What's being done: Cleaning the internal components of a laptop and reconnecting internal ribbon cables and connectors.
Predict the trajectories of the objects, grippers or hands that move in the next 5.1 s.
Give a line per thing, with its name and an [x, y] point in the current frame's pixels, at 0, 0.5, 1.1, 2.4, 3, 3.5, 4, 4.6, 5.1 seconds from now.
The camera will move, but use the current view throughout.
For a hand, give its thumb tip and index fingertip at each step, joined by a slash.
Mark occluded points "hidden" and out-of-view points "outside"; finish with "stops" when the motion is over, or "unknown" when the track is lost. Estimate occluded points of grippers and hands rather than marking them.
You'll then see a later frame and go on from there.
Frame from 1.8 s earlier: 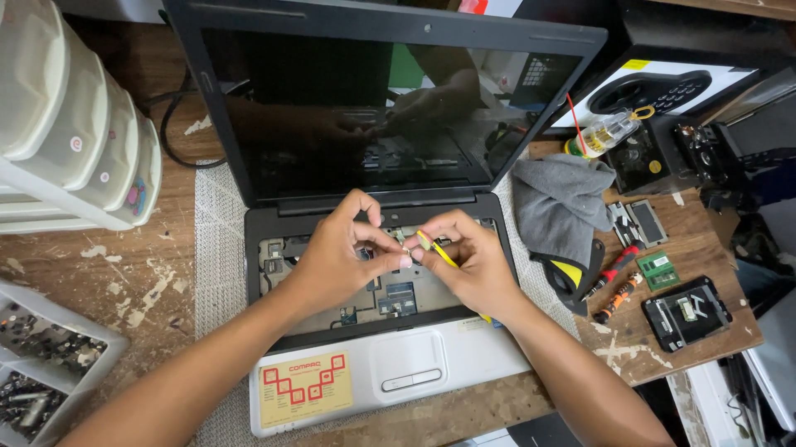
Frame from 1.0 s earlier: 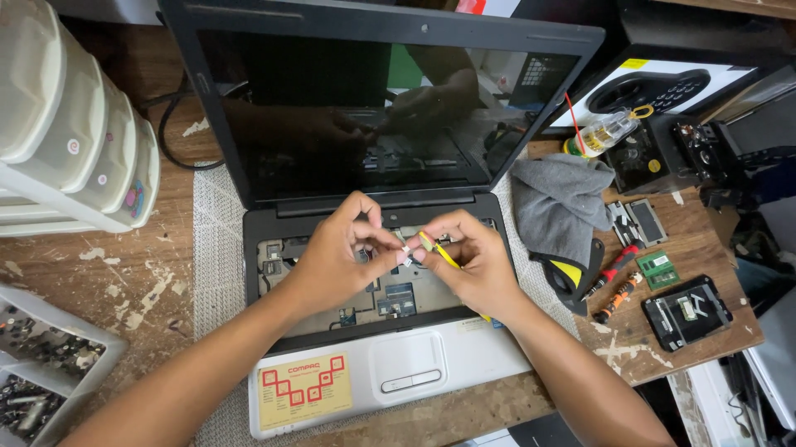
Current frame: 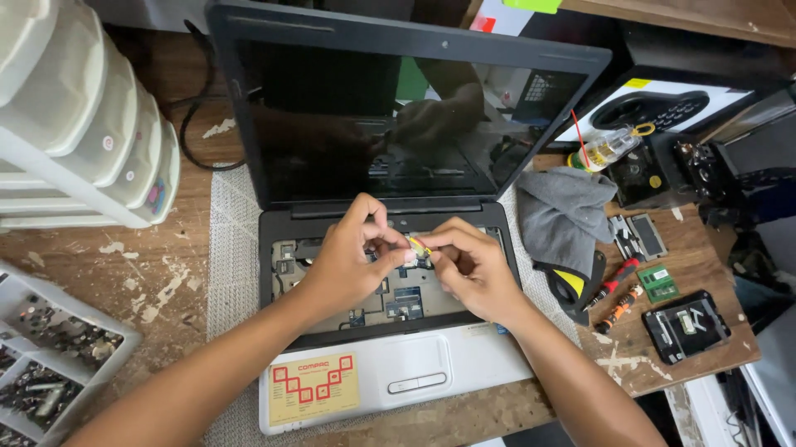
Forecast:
yellow toothbrush: [435, 258] [431, 248] [428, 256] [442, 249] [438, 256] [436, 254] [433, 260] [441, 251] [452, 266]
right hand: [436, 252]/[417, 239] [439, 244]/[419, 229] [433, 253]/[416, 246] [444, 243]/[429, 241] [439, 254]/[427, 247] [441, 254]/[427, 247] [433, 257]/[423, 253] [444, 247]/[434, 242] [431, 255]/[425, 262]

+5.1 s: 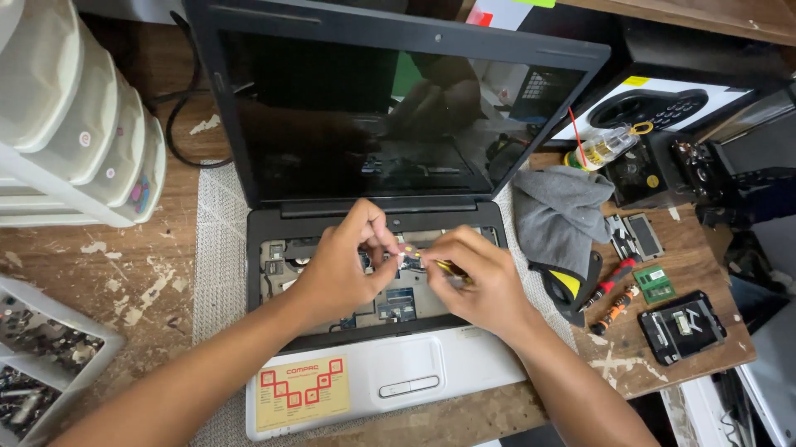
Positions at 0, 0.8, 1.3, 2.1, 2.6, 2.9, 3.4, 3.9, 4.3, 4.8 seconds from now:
yellow toothbrush: [445, 267] [447, 267] [452, 266] [450, 251] [444, 242] [442, 243] [443, 240] stops
small cable with white connector: [402, 255] [400, 258] [403, 261] [412, 259] [411, 270] stops
left hand: [398, 263]/[387, 241] [396, 267]/[387, 253] [396, 263]/[388, 256] [404, 263]/[414, 252] [405, 267]/[410, 265] [406, 267]/[408, 270] stops
right hand: [424, 255]/[418, 263] [426, 260]/[420, 267] [431, 260]/[424, 266] [429, 266]/[422, 271] [424, 274]/[415, 279] [423, 273]/[417, 279] [422, 271]/[418, 278] [421, 272]/[418, 277] [425, 266]/[421, 271] [424, 266]/[421, 270]

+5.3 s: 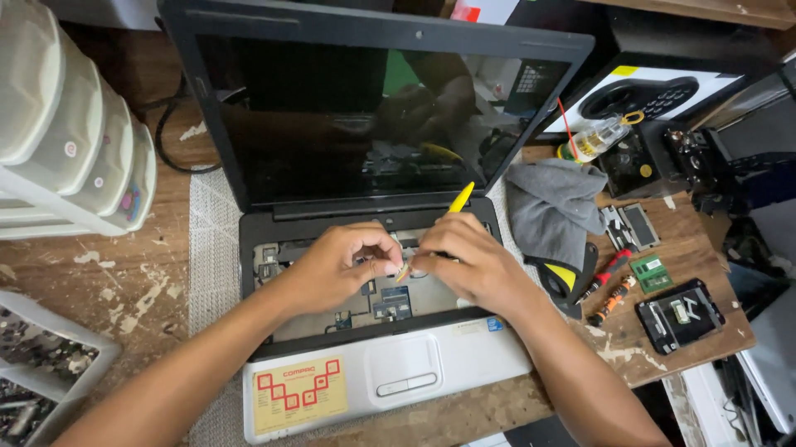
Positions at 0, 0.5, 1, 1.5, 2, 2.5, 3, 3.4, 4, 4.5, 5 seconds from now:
yellow toothbrush: [437, 232] [434, 232] [471, 216] [459, 279] [438, 289] [458, 276] [427, 273] [432, 259] [424, 259] stops
left hand: [398, 264]/[398, 269] [399, 265]/[398, 268] [394, 258]/[399, 259] [399, 260]/[400, 243] [398, 261]/[375, 240] [399, 262]/[375, 241] [399, 263]/[371, 240] stops
right hand: [417, 265]/[416, 268] [413, 269]/[410, 273] [451, 238]/[442, 238] [434, 251]/[426, 261] [415, 263]/[403, 264] [436, 247]/[426, 249] [416, 262]/[407, 266] [424, 250]/[412, 251] stops

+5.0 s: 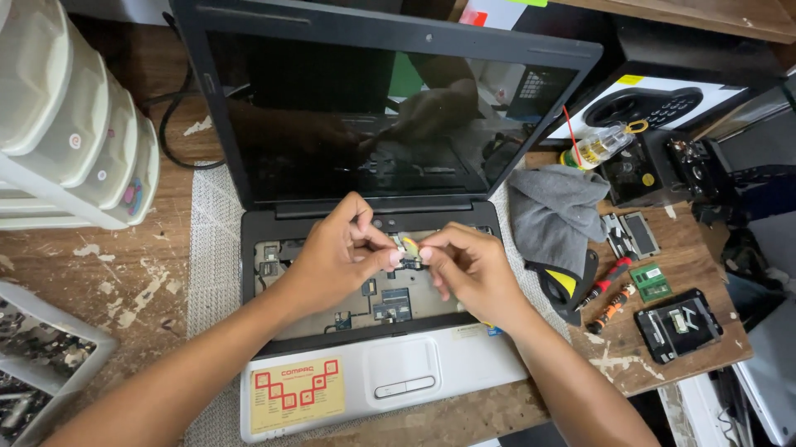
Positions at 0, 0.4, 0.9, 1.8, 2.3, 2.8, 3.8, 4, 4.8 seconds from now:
yellow toothbrush: [427, 261] [431, 276] [423, 265] [420, 266] [425, 280] [431, 273] [438, 279] stops
right hand: [424, 252]/[413, 254] [418, 257]/[410, 262] [419, 256]/[408, 257] [415, 256]/[409, 263] [412, 255]/[405, 263] [421, 255]/[418, 263] [428, 239]/[419, 239] [427, 249]/[419, 253] [431, 239]/[421, 243]

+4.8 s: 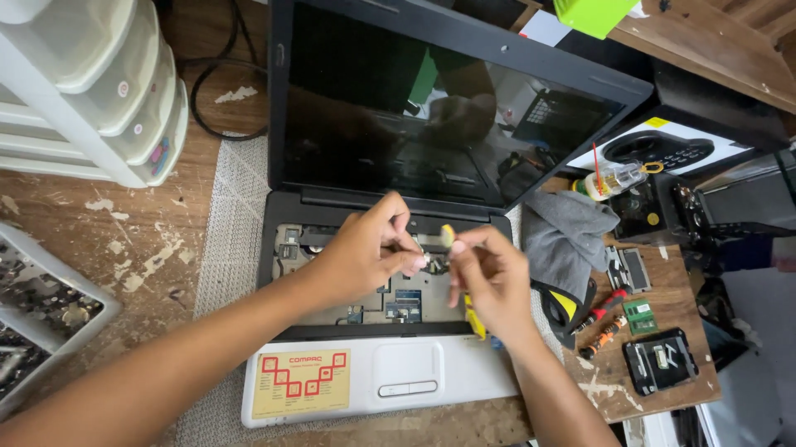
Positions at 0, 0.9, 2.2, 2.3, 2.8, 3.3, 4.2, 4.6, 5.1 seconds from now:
yellow toothbrush: [464, 286] [443, 282] [449, 262] [448, 269] [463, 270] [468, 267] [490, 261] [496, 258] [484, 247]
small cable with white connector: [425, 258] [419, 259] [425, 262] [424, 264] [428, 260] [432, 260] [431, 262] [450, 255] [444, 255]
left hand: [422, 262]/[405, 239] [422, 260]/[405, 238] [418, 267]/[407, 241] [420, 269]/[407, 240] [422, 268]/[410, 239] [423, 270]/[408, 236] [427, 271]/[410, 243] [442, 259]/[432, 242] [439, 257]/[428, 249]
right hand: [458, 248]/[447, 249] [433, 260]/[427, 267] [444, 255]/[440, 254] [438, 262]/[436, 264] [434, 267]/[431, 254] [435, 262]/[431, 253] [455, 255]/[456, 249] [491, 255]/[464, 226] [493, 251]/[467, 224]

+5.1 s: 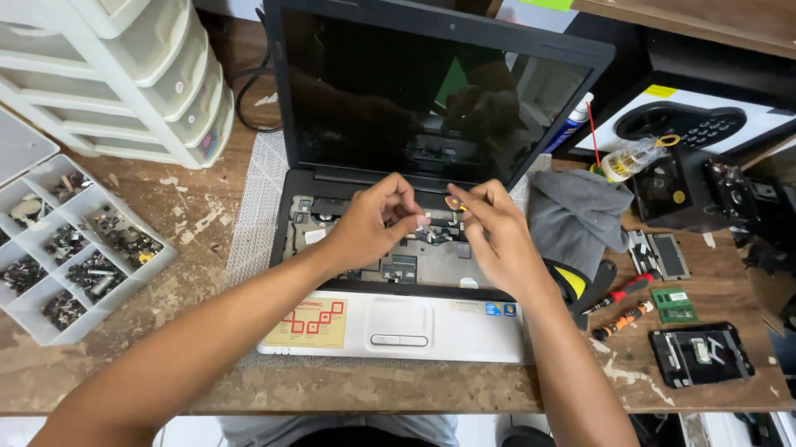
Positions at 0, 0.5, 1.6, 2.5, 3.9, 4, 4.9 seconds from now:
yellow toothbrush: [464, 210] [471, 226] [461, 231] [461, 231] [471, 222] [465, 228] [462, 231]
small cable with white connector: [427, 217] [428, 218] [429, 226] [425, 235] [429, 226] stops
left hand: [424, 219]/[411, 211] [425, 216]/[417, 209] [424, 225]/[425, 218] [425, 229]/[427, 221] [427, 230]/[425, 212] stops
right hand: [472, 213]/[448, 189] [452, 223]/[442, 220] [448, 230]/[443, 234] [443, 231]/[441, 234] [447, 219]/[444, 215] [439, 225]/[433, 220] [437, 227]/[430, 225]

